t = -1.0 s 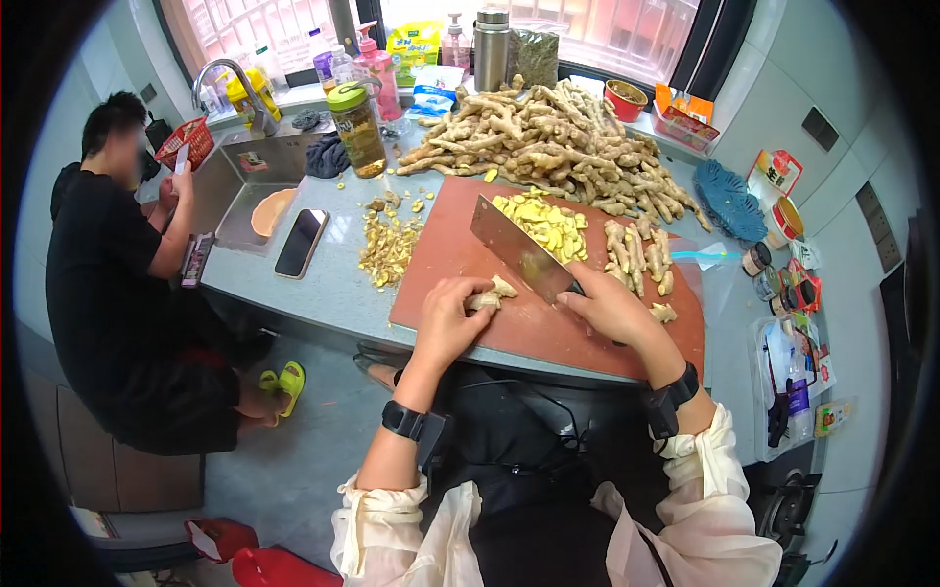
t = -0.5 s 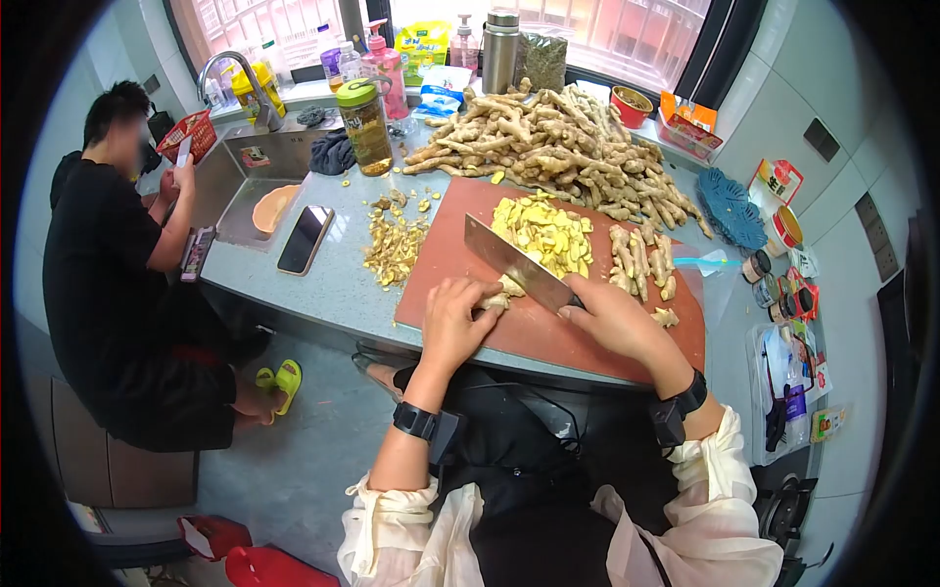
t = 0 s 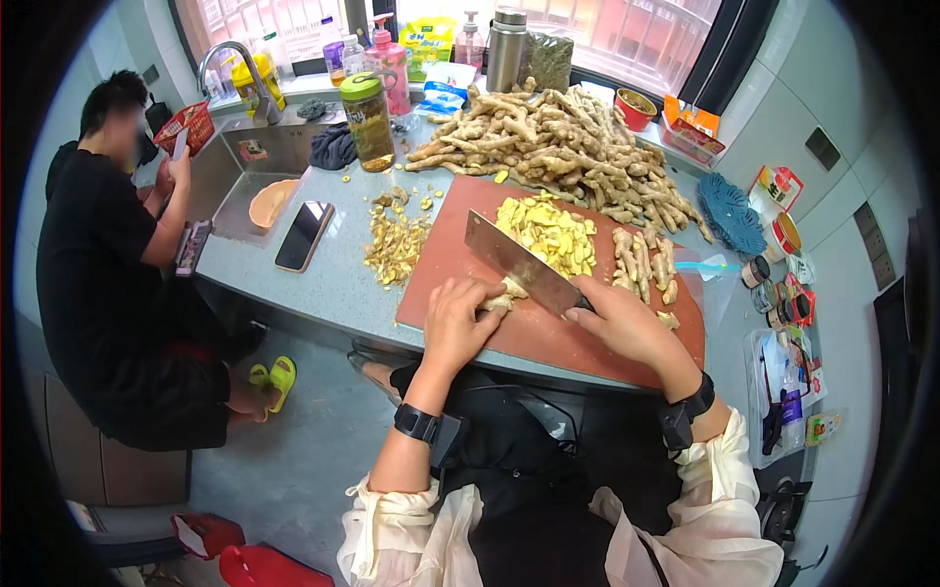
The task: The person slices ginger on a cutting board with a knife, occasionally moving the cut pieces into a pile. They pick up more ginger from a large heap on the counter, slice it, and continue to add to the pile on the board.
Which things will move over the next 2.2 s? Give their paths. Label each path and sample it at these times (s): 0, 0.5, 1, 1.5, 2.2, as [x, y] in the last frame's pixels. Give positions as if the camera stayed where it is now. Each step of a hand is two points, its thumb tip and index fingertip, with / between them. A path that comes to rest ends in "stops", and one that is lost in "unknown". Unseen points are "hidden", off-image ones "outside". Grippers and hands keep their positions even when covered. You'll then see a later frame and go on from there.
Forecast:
steel cleaver with dark handle: [524, 266] [517, 266] [498, 258] [520, 261] [508, 259]
right hand: [572, 315]/[578, 294] [565, 315]/[576, 298] [541, 302]/[552, 288] [565, 311]/[572, 291] [556, 309]/[564, 289]

